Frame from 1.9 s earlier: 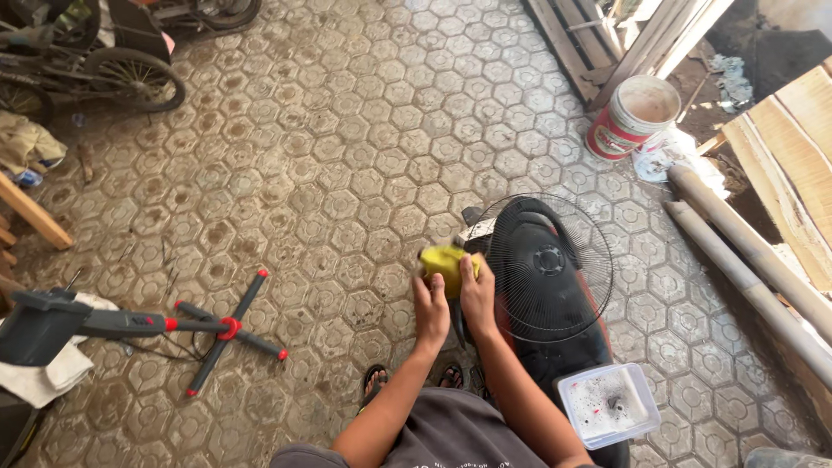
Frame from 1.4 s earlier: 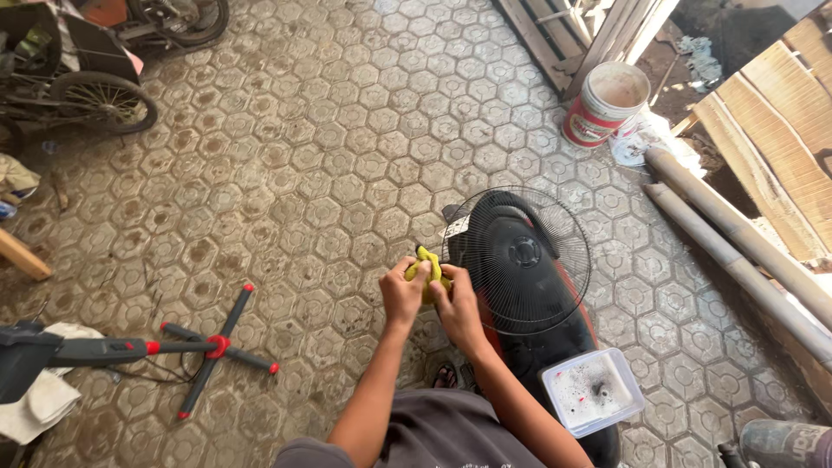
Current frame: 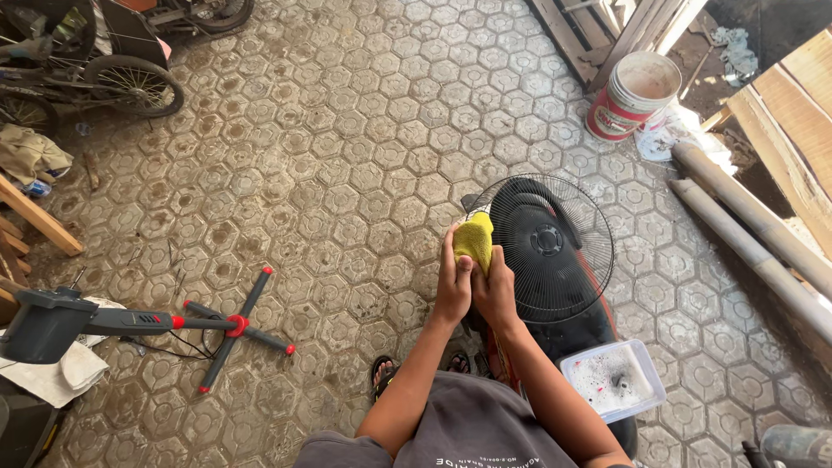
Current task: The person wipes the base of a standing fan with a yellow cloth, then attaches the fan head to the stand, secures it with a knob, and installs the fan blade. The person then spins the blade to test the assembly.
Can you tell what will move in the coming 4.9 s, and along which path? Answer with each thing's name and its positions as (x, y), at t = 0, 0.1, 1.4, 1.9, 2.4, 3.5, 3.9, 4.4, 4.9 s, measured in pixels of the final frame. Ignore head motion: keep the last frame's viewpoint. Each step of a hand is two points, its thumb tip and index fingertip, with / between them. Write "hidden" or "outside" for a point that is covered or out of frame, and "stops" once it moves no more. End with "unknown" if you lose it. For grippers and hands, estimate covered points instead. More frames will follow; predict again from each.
yellow cloth: (473, 243) (473, 245) (470, 283) (502, 260) (505, 275) (512, 330) (472, 350) (508, 360) (550, 384)
black plastic locking ring: hidden hidden hidden hidden hidden (484, 323) (447, 346) (485, 361) (551, 369)
left hand: (464, 256)/(455, 225) (470, 254)/(461, 228) (471, 262)/(469, 259) (490, 270)/(490, 264) (494, 268)/(499, 271) (483, 332)/(476, 315) (447, 342)/(448, 337) (484, 345)/(487, 335) (557, 366)/(564, 354)
right hand: (472, 259)/(480, 256) (478, 259)/(479, 261) (477, 274)/(484, 279) (517, 267)/(516, 263) (531, 282)/(507, 280) (528, 331)/(541, 330) (478, 344)/(483, 334) (510, 348)/(500, 332) (572, 371)/(557, 357)

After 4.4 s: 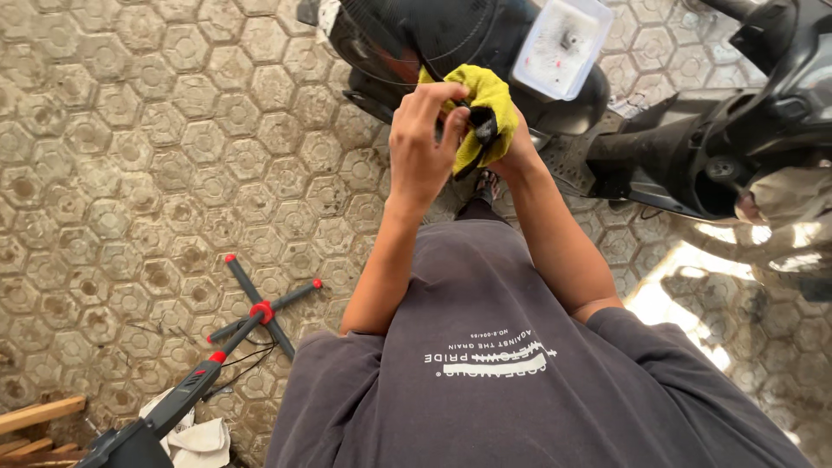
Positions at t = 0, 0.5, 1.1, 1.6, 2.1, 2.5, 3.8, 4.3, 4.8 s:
yellow cloth: (484, 107) (528, 93) (580, 26) (565, 26) (588, 19) (602, 27) (530, 55) stops
black plastic locking ring: (473, 122) (527, 72) (580, 39) (569, 34) (583, 14) (547, 26) (488, 23) (467, 6) (508, 22)
round black wire fan guard: (410, 20) (410, 20) (410, 20) (410, 20) (410, 20) (410, 20) (410, 20) outside outside
left hand: (463, 105)/(458, 93) (532, 62)/(530, 44) outside outside (586, 40)/(584, 13) (533, 21)/(539, 26) (485, 46)/(476, 34) outside outside
right hand: (481, 90)/(460, 85) (543, 56)/(521, 58) outside (595, 14)/outside (609, 4)/outside (622, 31)/(613, 34) (489, 28)/(479, 9) outside outside

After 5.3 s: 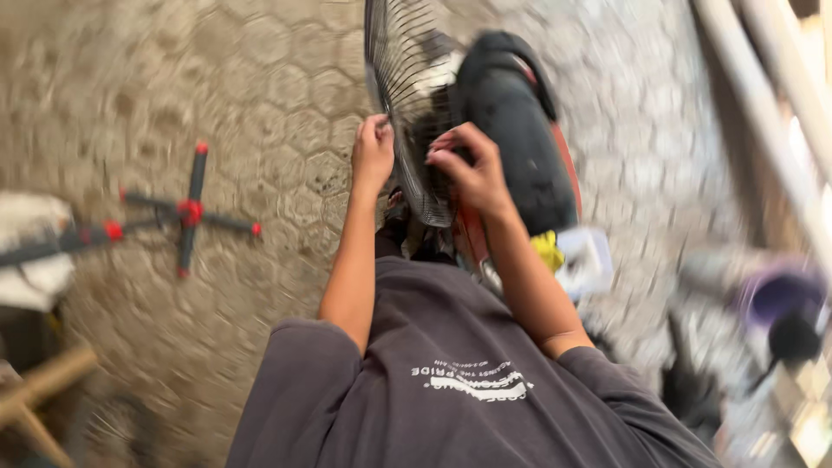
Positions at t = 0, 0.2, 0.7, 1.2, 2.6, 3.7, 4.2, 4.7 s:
black plastic locking ring: (425, 201) (355, 185) (185, 141) (5, 94) outside outside outside hidden
round black wire fan guard: (413, 104) (321, 127) (73, 194) outside outside outside outside outside
left hand: (390, 121)/(386, 115) (297, 163)/(292, 148) (103, 219)/(77, 231) outside outside outside/(31, 188) outside outside
right hand: (436, 155)/(439, 148) (337, 192)/(340, 181) (190, 242)/(167, 231) outside outside outside outside unknown

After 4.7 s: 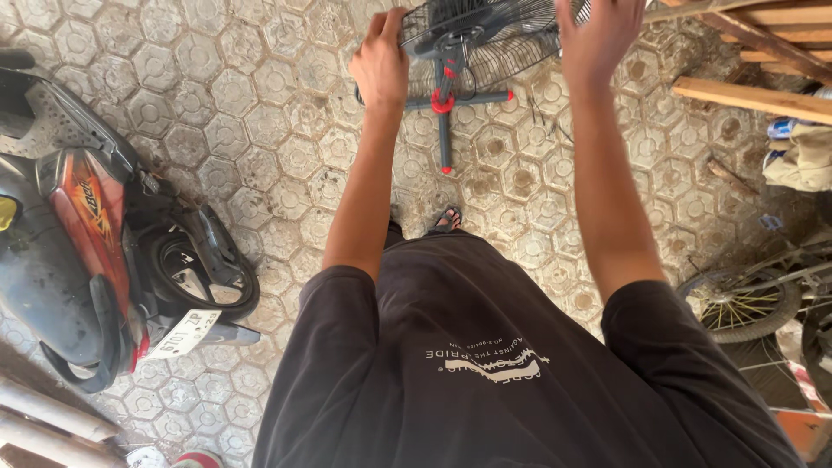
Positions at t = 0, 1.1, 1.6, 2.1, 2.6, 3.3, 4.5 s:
round black wire fan guard: (478, 36) (480, 20) (471, 35) (471, 14) (469, 17) (469, 19) (459, 32)
left hand: (389, 39)/(400, 11) (364, 32)/(373, 13) (363, 28)/(374, 16) (364, 24)/(371, 13) (354, 26)/(363, 9) (364, 37)/(366, 16) (467, 35)/(455, 25)

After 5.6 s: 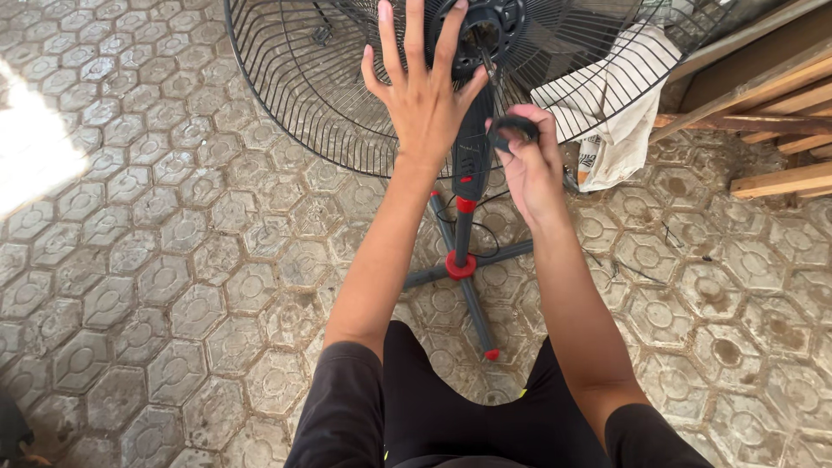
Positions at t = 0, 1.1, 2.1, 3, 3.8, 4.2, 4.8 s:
black plastic locking ring: (514, 131) (478, 42) (481, 45) (485, 57) (483, 39) (484, 36) (491, 50)
left hand: (486, 63)/(456, 7) (462, 54)/(445, 0) (466, 50)/outside (454, 50)/(449, 0) (457, 52)/(451, 2) (456, 50)/outside (461, 56)/(455, 2)
right hand: (516, 135)/(517, 108) (457, 61)/(490, 15) (462, 69)/(490, 7) (457, 71)/(504, 22) (454, 64)/(506, 11) (456, 63)/(506, 7) (462, 69)/(522, 22)

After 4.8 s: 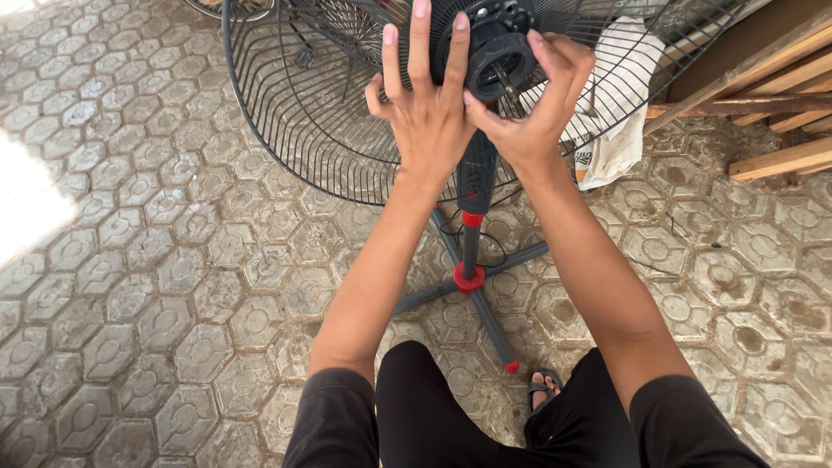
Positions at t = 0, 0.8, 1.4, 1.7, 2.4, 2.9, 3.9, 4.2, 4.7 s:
black plastic locking ring: (501, 66) (494, 60) (491, 54) (489, 56) (488, 55) (491, 55) stops
left hand: (468, 75)/(462, 21) (475, 77)/(459, 23) (489, 80)/(454, 25) (484, 77)/(454, 23) (483, 79)/(453, 26) (484, 81)/(478, 38) (486, 83)/(478, 36) (486, 80)/(484, 34) (479, 78)/(501, 38)
right hand: (470, 88)/(536, 36) (465, 88)/(525, 33) (463, 87)/(519, 28) (460, 89)/(517, 28) (460, 88)/(517, 31) (467, 86)/(521, 32) (464, 89)/(522, 35) (468, 89)/(522, 40) (473, 94)/(532, 43)

